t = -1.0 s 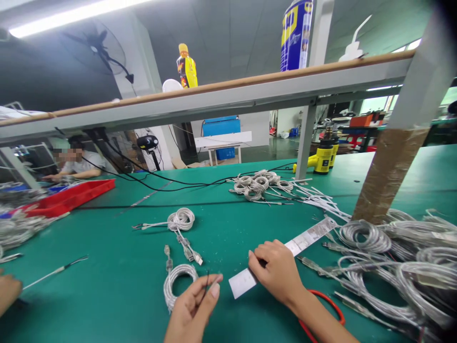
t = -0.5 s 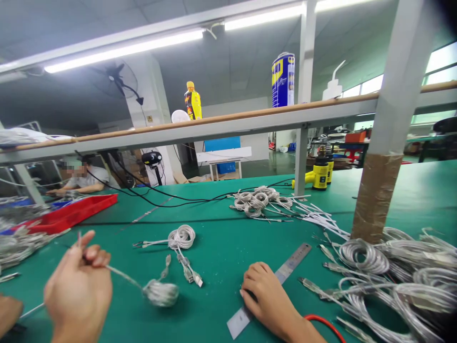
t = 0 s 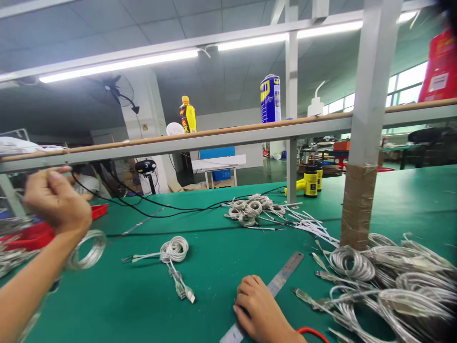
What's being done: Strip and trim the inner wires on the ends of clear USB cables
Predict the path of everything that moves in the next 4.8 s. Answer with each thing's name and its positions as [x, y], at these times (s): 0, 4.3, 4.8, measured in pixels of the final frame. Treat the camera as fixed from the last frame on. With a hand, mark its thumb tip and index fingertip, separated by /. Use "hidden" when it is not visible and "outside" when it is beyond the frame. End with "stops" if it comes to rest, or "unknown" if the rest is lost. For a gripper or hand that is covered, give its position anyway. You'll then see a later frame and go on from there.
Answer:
coiled clear USB cable: [87, 250] [96, 280] [96, 280]
steel ruler: [264, 297] [265, 283] [265, 283]
right hand: [236, 306]/[238, 311] [245, 322]/[239, 326] [249, 317]/[247, 323]

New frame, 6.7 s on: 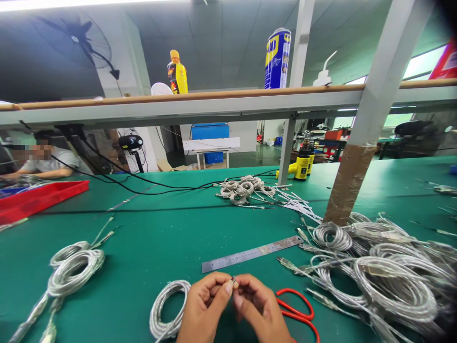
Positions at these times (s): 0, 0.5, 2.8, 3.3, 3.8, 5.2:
steel ruler: [252, 253] [252, 253] [252, 253] [252, 253] [252, 253] [276, 242]
red-handled scissors: [293, 311] [293, 311] hidden hidden [270, 323] [280, 329]
left hand: [236, 283]/[240, 292] [240, 288]/[244, 295] [240, 290]/[241, 305] [242, 289]/[242, 303] [252, 306]/[249, 317] [240, 298]/[242, 317]
right hand: [233, 295]/[227, 290] [236, 279]/[241, 291] unknown

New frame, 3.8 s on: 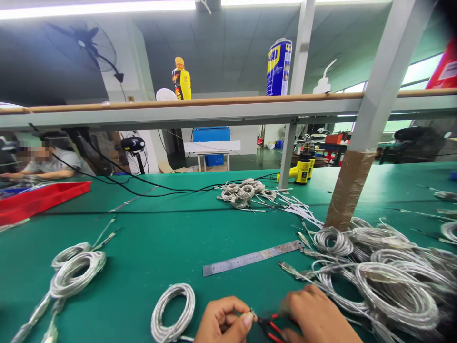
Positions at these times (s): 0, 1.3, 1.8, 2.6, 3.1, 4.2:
steel ruler: [253, 257] [278, 247] [281, 253] [281, 254] [288, 249] [285, 250]
red-handled scissors: [271, 327] [282, 332] stops
left hand: [254, 310]/[251, 321] [242, 302]/[244, 321] [233, 293]/[239, 312] [235, 297]/[239, 319] [236, 284]/[237, 295] [241, 294]/[237, 308]
right hand: [287, 317]/[279, 316] [254, 234]/[265, 255] [256, 241]/[270, 260] [258, 244]/[273, 262] [263, 240]/[276, 259] [259, 242]/[273, 262]

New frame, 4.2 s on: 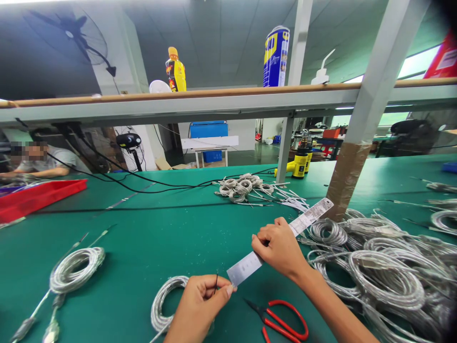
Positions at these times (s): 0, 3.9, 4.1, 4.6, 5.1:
coiled clear USB cable: [171, 304] [101, 243] stops
coiled clear USB cable: hidden [196, 314] [174, 317] [187, 311] [190, 310]
steel ruler: [281, 240] [246, 253] stops
left hand: [239, 284]/[235, 297] [208, 306]/[220, 284] [220, 295]/[231, 290] [247, 272]/[254, 273] [259, 286]/[259, 306]
right hand: [256, 235]/[269, 253] [200, 286]/[199, 280] [244, 263]/[238, 259] [261, 264]/[265, 276] [260, 276]/[265, 312]

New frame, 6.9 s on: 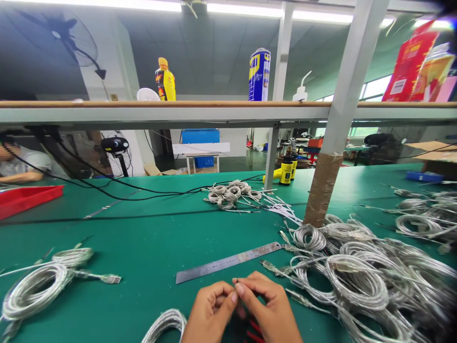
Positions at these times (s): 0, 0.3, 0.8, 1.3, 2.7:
left hand: [242, 291]/[246, 308] [247, 294]/[248, 306] [229, 281]/[234, 292] [231, 280]/[234, 286] [238, 284]/[240, 299]
right hand: [235, 285]/[231, 301] [239, 278]/[237, 295] [227, 292]/[222, 291] [221, 309]/[210, 316] [236, 279]/[238, 293]

